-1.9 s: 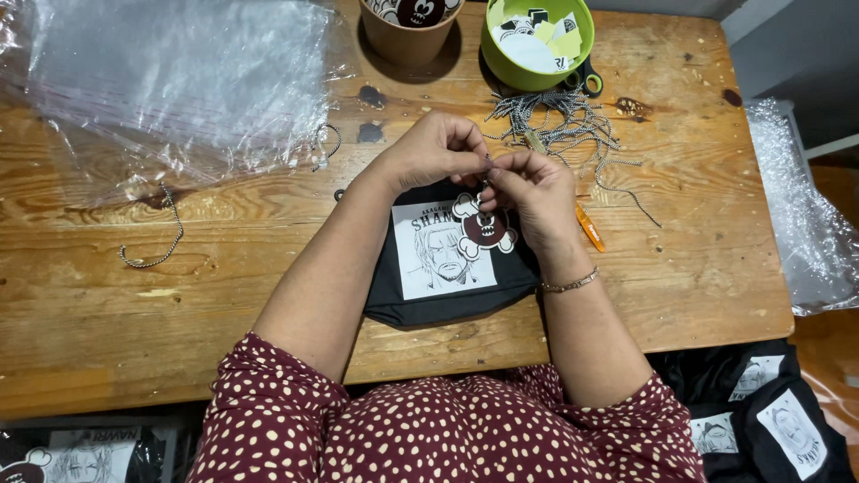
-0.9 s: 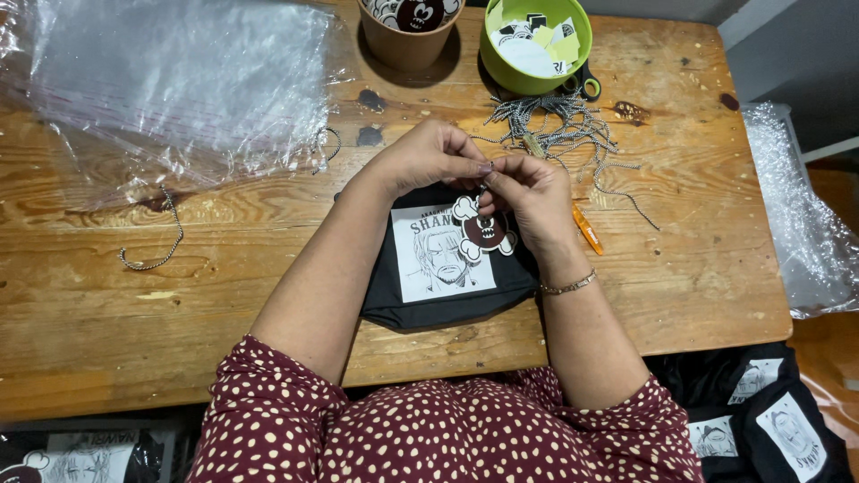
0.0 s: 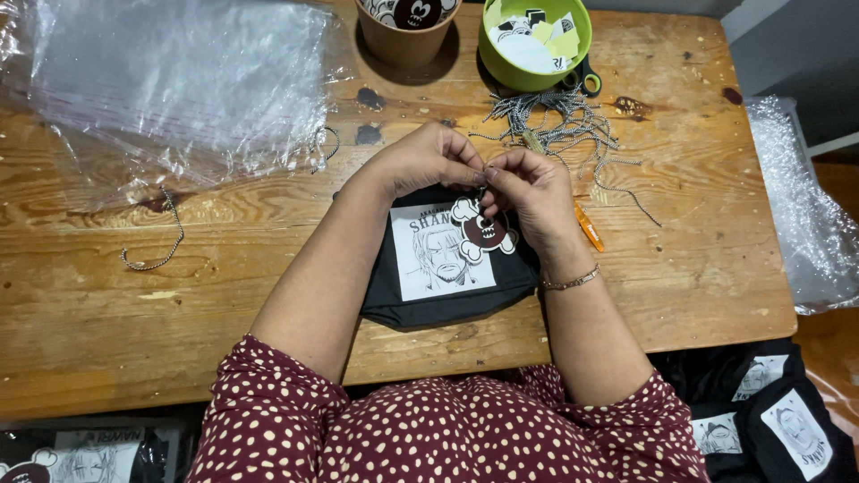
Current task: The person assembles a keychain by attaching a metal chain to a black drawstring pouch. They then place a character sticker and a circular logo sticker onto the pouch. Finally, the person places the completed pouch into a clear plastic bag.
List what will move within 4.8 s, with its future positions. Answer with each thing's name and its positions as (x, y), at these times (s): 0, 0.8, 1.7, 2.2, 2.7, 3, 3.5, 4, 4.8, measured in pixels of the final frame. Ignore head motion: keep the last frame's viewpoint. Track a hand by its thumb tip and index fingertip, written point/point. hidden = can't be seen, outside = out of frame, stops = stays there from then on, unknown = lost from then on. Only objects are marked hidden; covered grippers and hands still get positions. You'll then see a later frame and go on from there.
black pouch with white character print: (448, 258) (448, 258) (448, 258) (448, 258) (448, 258) (448, 258) (448, 254) (439, 251) (442, 229)
skull and crossbones tag on ball chain: (485, 229) (484, 225) (482, 229) (483, 228) (486, 231) (485, 230) (489, 221) (485, 227) (486, 209)
left hand: (486, 183)/(483, 171) (492, 195)/(492, 179) (493, 179)/(494, 177) (492, 181)/(486, 180) (488, 176)/(482, 178) (480, 181)/(475, 183) (461, 228)/(459, 174) (468, 290)/(449, 183) (482, 260)/(470, 173)
right hand: (486, 171)/(489, 168) (493, 175)/(498, 171) (487, 180)/(486, 182) (493, 185)/(492, 184) (493, 210)/(493, 205) (499, 220)/(495, 205) (476, 217)/(486, 186) (475, 225)/(485, 200) (483, 222)/(486, 211)

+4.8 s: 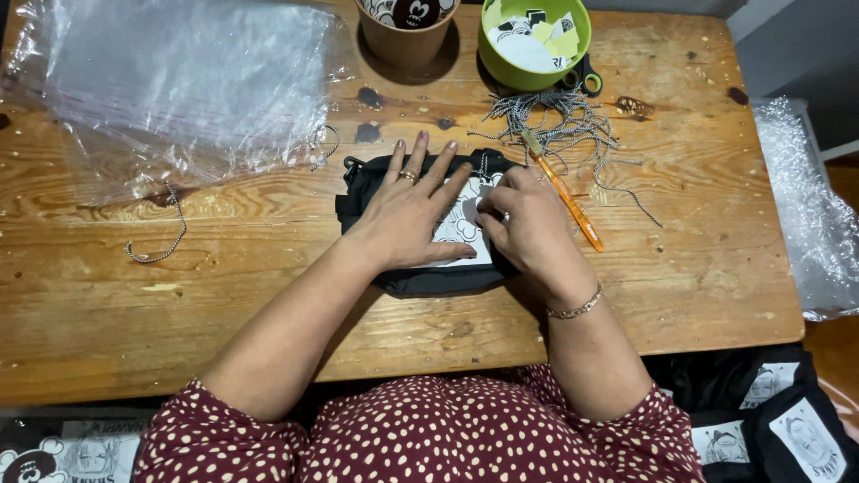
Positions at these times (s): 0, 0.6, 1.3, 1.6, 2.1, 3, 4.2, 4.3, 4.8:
left hand: (477, 256)/(466, 169) (479, 260)/(440, 158) (456, 259)/(441, 168) (453, 253)/(436, 171) (464, 230)/(435, 168) (434, 206)/(425, 163) (432, 210)/(428, 164) (434, 212)/(427, 165) (426, 210)/(428, 163)
right hand: (480, 218)/(483, 208) (472, 187)/(471, 158) (446, 215)/(453, 178) (442, 219)/(449, 196) (475, 197)/(481, 174) (457, 220)/(454, 207) (433, 231)/(434, 182) (433, 231)/(439, 184) (428, 234)/(440, 201)

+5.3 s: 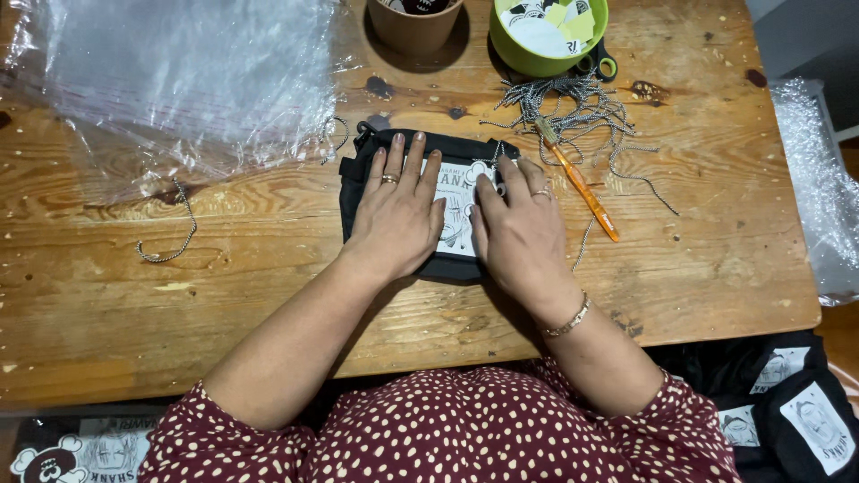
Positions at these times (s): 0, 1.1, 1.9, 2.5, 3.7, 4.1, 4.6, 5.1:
round black globe logo sticker: hidden hidden hidden outside (426, 177) (401, 209) (394, 234) (390, 225)
left hand: (444, 202)/(438, 155) (526, 40)/(526, 50) (522, 28)/(525, 23) outside (382, 172)/(387, 164) (382, 195)/(376, 169) (391, 216)/(386, 184) (385, 238)/(382, 191)
right hand: (474, 207)/(480, 180) (582, 43)/(581, 42) (554, 32)/(541, 23) outside (455, 171)/(450, 161) (428, 206)/(419, 185) (423, 226)/(417, 196) (404, 235)/(412, 197)

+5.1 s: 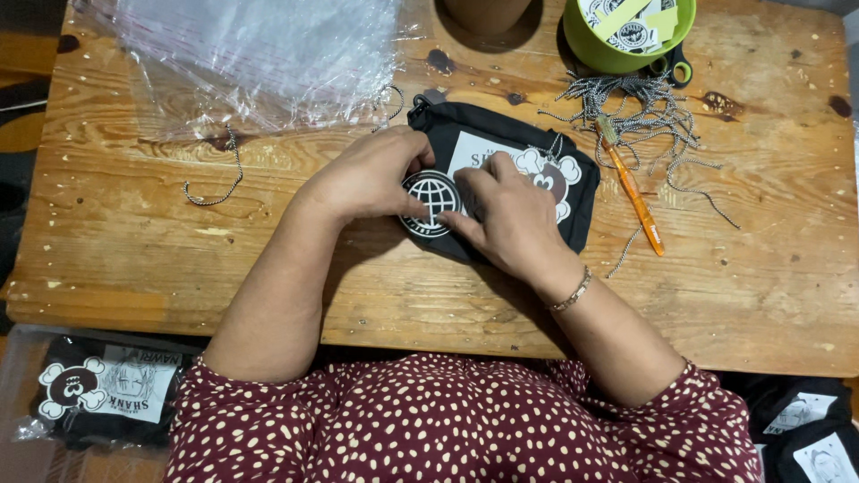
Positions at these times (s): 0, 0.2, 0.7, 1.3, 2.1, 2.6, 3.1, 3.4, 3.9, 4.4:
black pouch with white character print: (499, 184) (499, 184) (499, 184) (500, 180) (498, 216) (502, 226) stops
round black globe logo sticker: (431, 204) (442, 196) (453, 197) (458, 202) (450, 190) (459, 193) (465, 184) (461, 186) (471, 179) (470, 179)
left hand: (425, 216)/(428, 169) (434, 223)/(435, 161) (445, 220)/(433, 165) (456, 196)/(423, 142) (495, 213)/(447, 139) (458, 242)/(447, 164) (462, 226)/(464, 155) (457, 237)/(463, 152) (454, 225)/(458, 133) (382, 99)/(376, 85)
right hand: (445, 216)/(458, 179) (464, 212)/(470, 174) (476, 217)/(469, 180) (547, 147)/(553, 112) (537, 171)/(545, 149) (557, 204)/(562, 183) (539, 186)/(567, 160) (536, 169)/(552, 140) (515, 186)/(518, 156) (510, 165)/(504, 144)

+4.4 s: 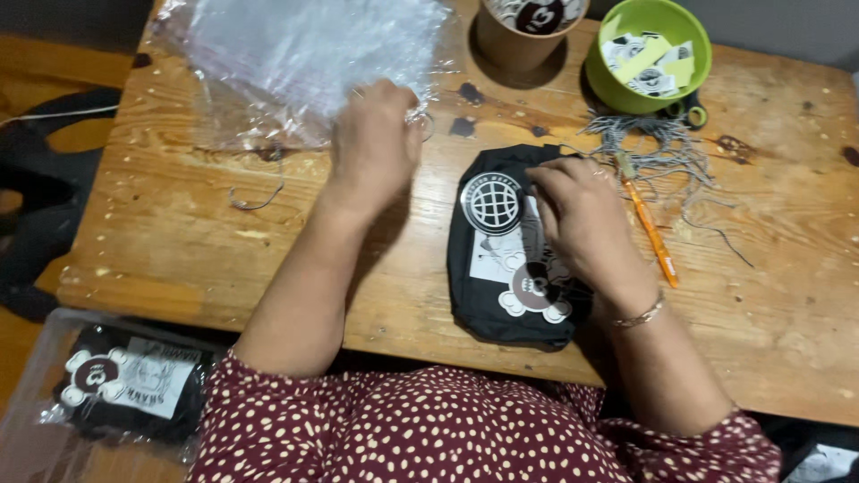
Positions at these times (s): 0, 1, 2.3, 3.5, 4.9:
clear plastic bag: (315, 60) (300, 68) (322, 74) (337, 74) (463, 225)
left hand: (418, 126)/(413, 114) (356, 85)/(368, 80) (381, 85)/(357, 43) (433, 71)/(396, 28) (486, 162)/(508, 119)
right hand: (532, 193)/(527, 174) (392, 85)/(402, 82) (396, 88)/(395, 83) (415, 117)/(426, 125) (591, 164)/(582, 133)

